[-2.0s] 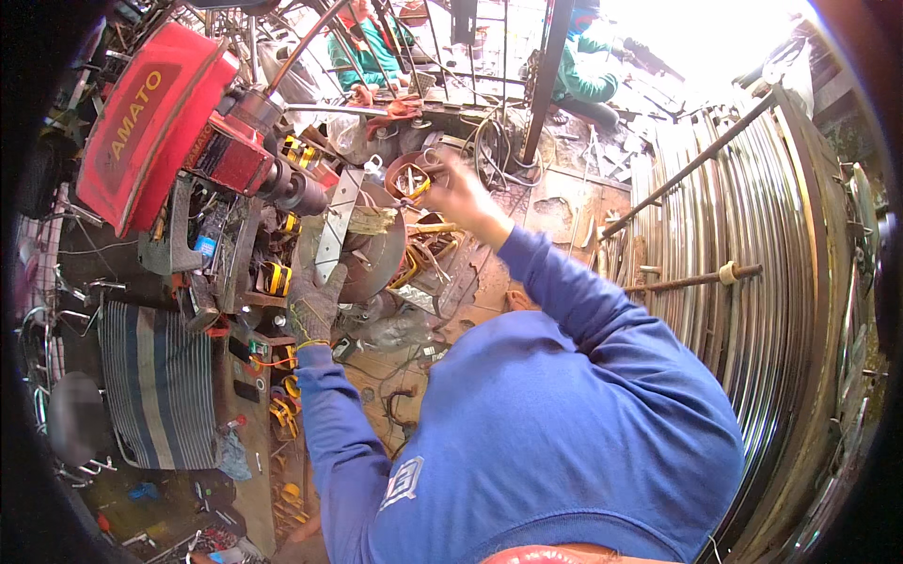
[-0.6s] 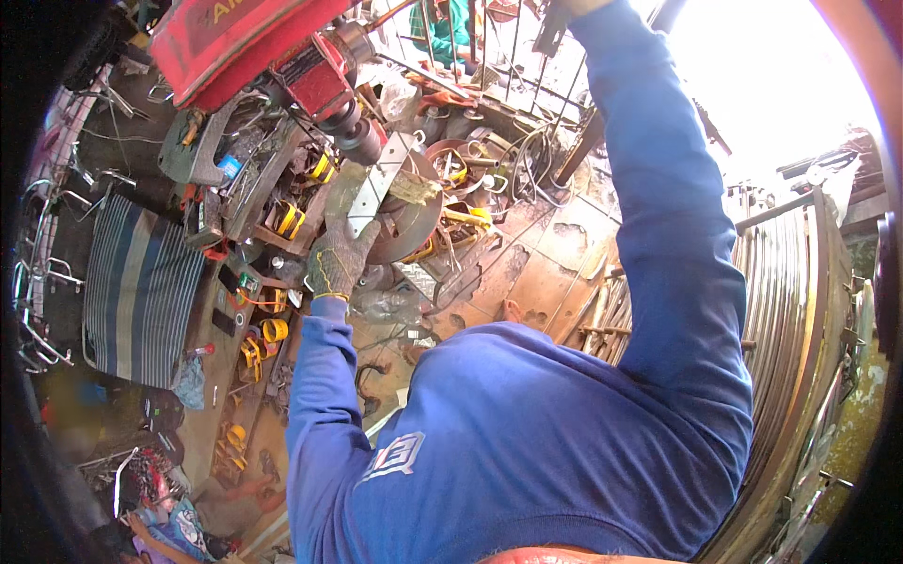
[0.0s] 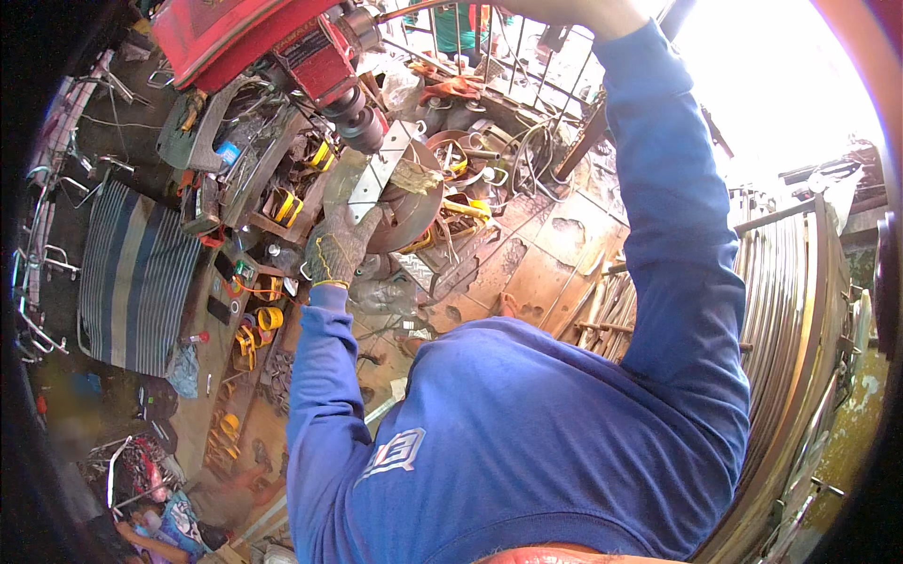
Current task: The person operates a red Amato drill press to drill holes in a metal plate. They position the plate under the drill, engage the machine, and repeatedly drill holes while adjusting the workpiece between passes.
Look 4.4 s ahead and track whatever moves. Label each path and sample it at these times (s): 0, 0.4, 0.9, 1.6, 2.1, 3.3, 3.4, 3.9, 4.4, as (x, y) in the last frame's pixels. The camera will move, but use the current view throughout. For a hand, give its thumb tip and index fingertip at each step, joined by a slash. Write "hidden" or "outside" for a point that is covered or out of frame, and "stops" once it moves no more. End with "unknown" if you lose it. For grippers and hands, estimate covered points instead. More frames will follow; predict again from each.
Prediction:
flat metal plate with holes: (380, 172) (378, 171) (359, 173) (337, 193) (346, 188) (377, 171) stops
drill press feed handle with metal spokes: (402, 13) (412, 37) (365, 48) (344, 66) (353, 61) (409, 52) (416, 40) (424, 21) (422, 0)
left hand: (377, 215)/(349, 204) (375, 216)/(349, 206) (352, 221)/(329, 220) (338, 226)/(314, 216) (349, 222)/(323, 215) (366, 219)/(339, 206) (367, 218)/(341, 202) (363, 212)/(346, 190) (363, 208)/(338, 198)
right hand: outside (461, 46)/(469, 47) (455, 84)/(449, 80) (430, 98)/(427, 91) (440, 95)/(440, 90) (459, 71)/(459, 68) (463, 53)/(470, 43) (469, 13)/(488, 3) outside

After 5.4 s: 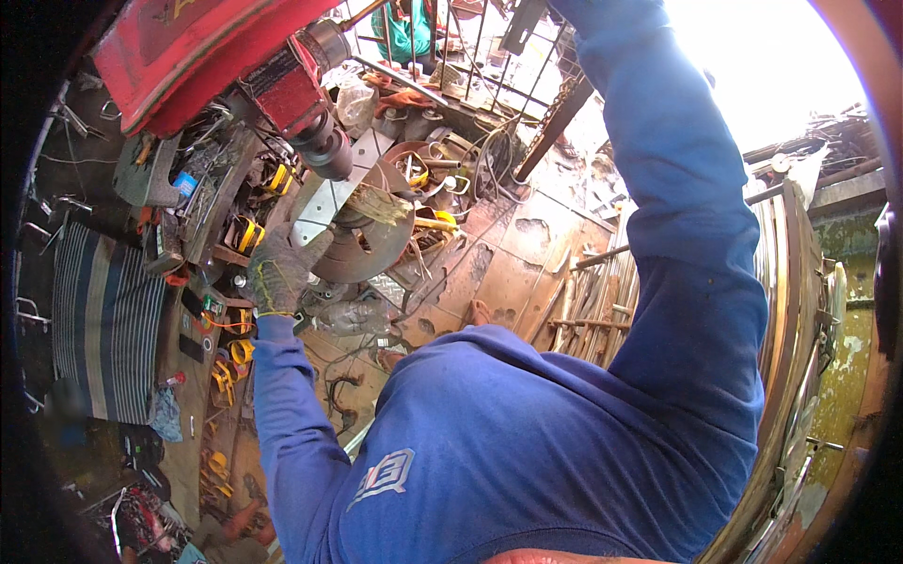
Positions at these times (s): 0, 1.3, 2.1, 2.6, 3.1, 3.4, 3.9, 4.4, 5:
flat metal plate with holes: (339, 190) (325, 186) (326, 184) (327, 194) (325, 195) (321, 190) (320, 190) (330, 199) (338, 199)
left hand: (329, 238)/(296, 221) (315, 225)/(301, 223) (315, 228)/(278, 222) (331, 238)/(303, 206) (319, 252)/(313, 233) (309, 251)/(303, 213) (314, 238)/(294, 204) (330, 240)/(302, 202) (338, 246)/(313, 226)

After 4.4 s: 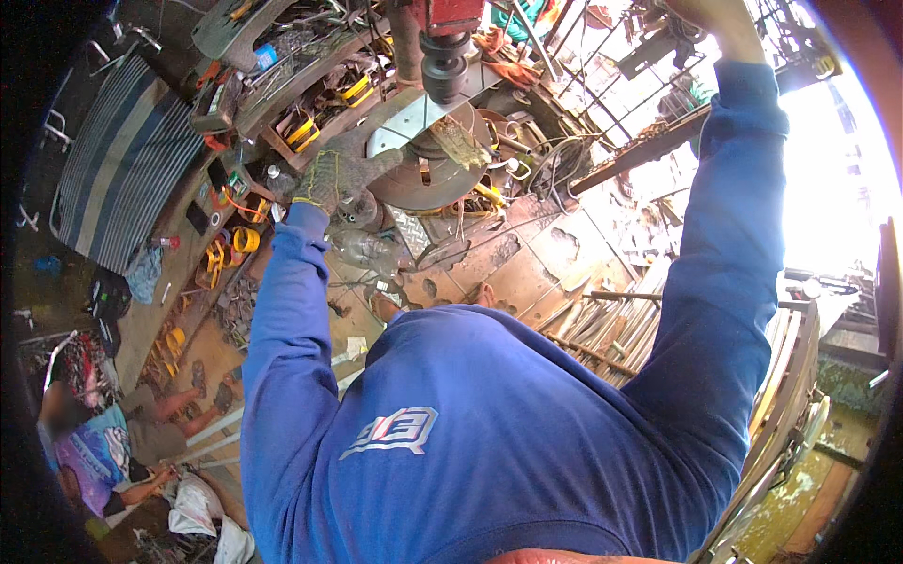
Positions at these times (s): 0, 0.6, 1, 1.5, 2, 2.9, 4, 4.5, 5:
flat metal plate with holes: (415, 120) (419, 125) (419, 124) (429, 115) (435, 103) (430, 110) (411, 121) (424, 108) (425, 113)
left hand: (397, 157)/(385, 111) (400, 167)/(382, 139) (402, 168)/(381, 143) (411, 155)/(395, 113) (413, 143)/(399, 118) (412, 154)/(401, 128) (382, 174)/(381, 147) (361, 142)/(372, 118) (383, 153)/(376, 113)

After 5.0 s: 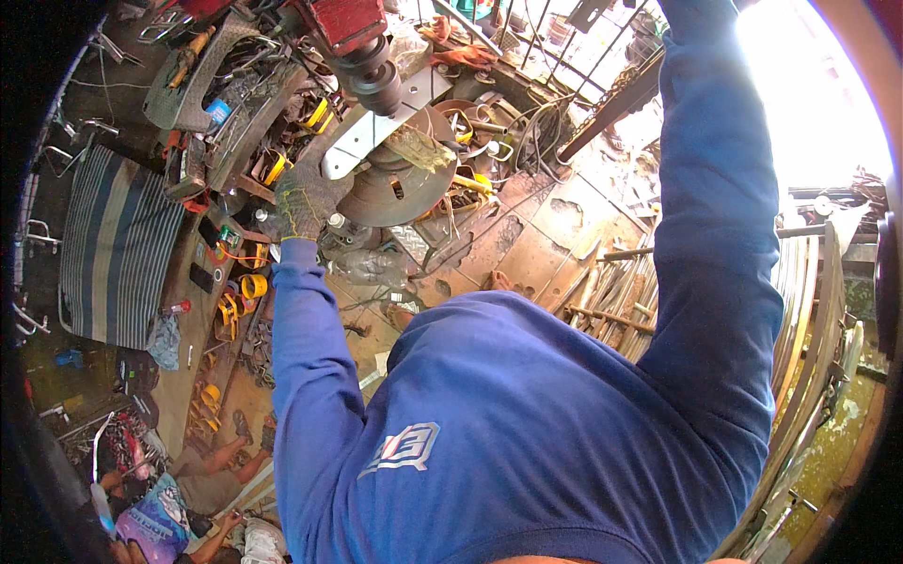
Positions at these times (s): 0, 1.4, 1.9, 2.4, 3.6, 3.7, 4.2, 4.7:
flat metal plate with holes: (381, 125) (374, 126) (383, 138) (337, 321) (308, 395) (304, 392) (258, 377) (291, 306)
black curved metal bracket: (345, 340) (345, 340) (345, 340) (345, 340) (345, 340) (345, 340) (312, 367) (360, 318)
left hand: (350, 177)/(333, 140) (351, 178)/(334, 148) (363, 204)/(332, 163) (377, 357)/(369, 358) (317, 387)/(318, 383) (319, 379)/(320, 375) (285, 376)/(288, 366) (349, 380)/(353, 351)

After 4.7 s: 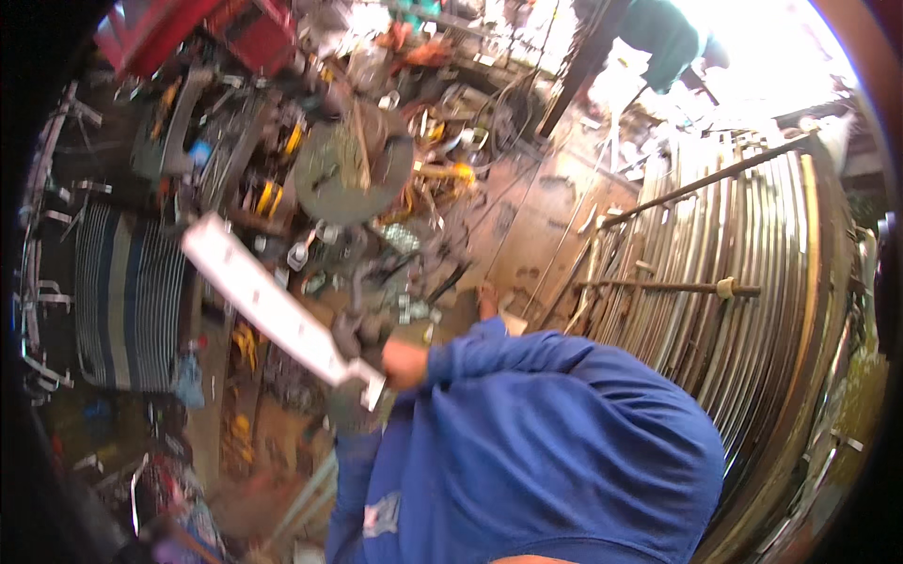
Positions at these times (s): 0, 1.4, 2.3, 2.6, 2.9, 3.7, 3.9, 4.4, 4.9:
flat metal plate with holes: (279, 310) (500, 203) (357, 277) (276, 180) (314, 163) (308, 184) (307, 186) (299, 181) (308, 185)
black curved metal bracket: (361, 321) (505, 265) (511, 262) (536, 270) (538, 276) (530, 265) (541, 255) (565, 199) (559, 186)
left hand: (341, 373)/(344, 346) (482, 302)/(470, 253) (365, 352)/(339, 325) (298, 249)/(287, 240) (321, 209)/(300, 182) (311, 240)/(291, 226) (308, 243)/(289, 227) (304, 239)/(282, 227) (314, 248)/(290, 234)
right hand: (374, 388)/(364, 375) (459, 287)/(451, 280) (513, 253)/(523, 258) (534, 256)/(544, 263) (544, 261)/(553, 267) (541, 238)/(552, 250) (553, 236)/(567, 245) (596, 196)/(614, 206) (589, 174)/(602, 177)

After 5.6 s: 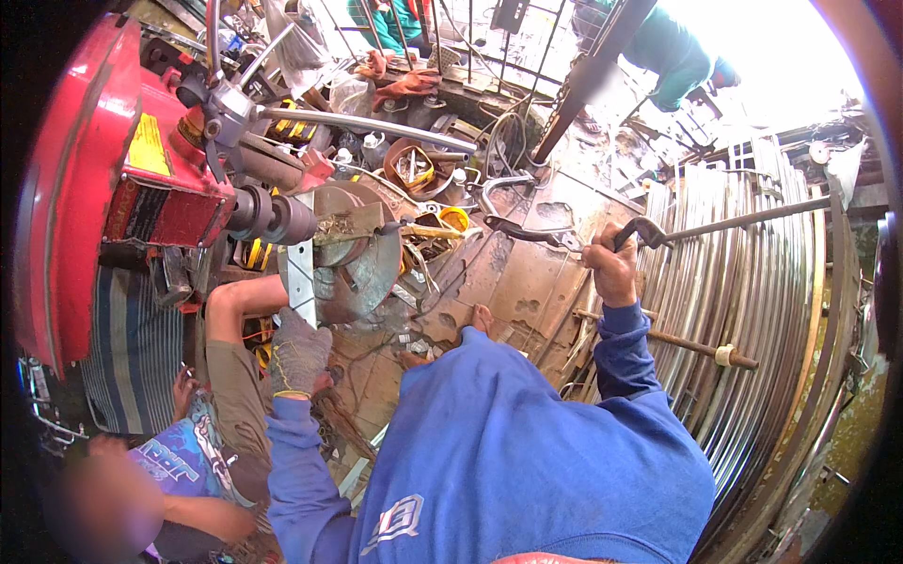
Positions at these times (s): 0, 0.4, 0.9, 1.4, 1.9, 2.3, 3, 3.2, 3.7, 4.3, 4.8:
flat metal plate with holes: (299, 265) (297, 265) (299, 261) (293, 288) (422, 309) (445, 303) (332, 306) (335, 311) (323, 302) (254, 327) (271, 331)
black curved metal bracket: (553, 237) (556, 251) (560, 255) (565, 266) (587, 292) (586, 304) (583, 317) (578, 318) (549, 300) (533, 241) (509, 252)
small wooden block: (348, 224) (348, 224) (348, 224) (348, 224) (348, 224) (348, 224) (340, 226) (329, 212) (339, 218) stops
left hand: (319, 330)/(294, 304) (321, 346)/(302, 304) (332, 342)/(319, 299) (316, 351)/(294, 332) (409, 382)/(388, 358) (430, 368)/(408, 332) (346, 382)/(320, 350) (335, 383)/(311, 350) (331, 382)/(306, 350) (310, 355)/(285, 332) (320, 359)/(296, 340)
right hand: (587, 250)/(609, 254) (586, 258)/(605, 263) (588, 266)/(610, 270) (605, 295)/(627, 304) (638, 341)/(666, 345) (630, 347)/(658, 350) (611, 317)/(620, 319) (591, 308)/(597, 308) (553, 298)/(557, 299) (522, 247)/(527, 247) (491, 304)/(491, 298)

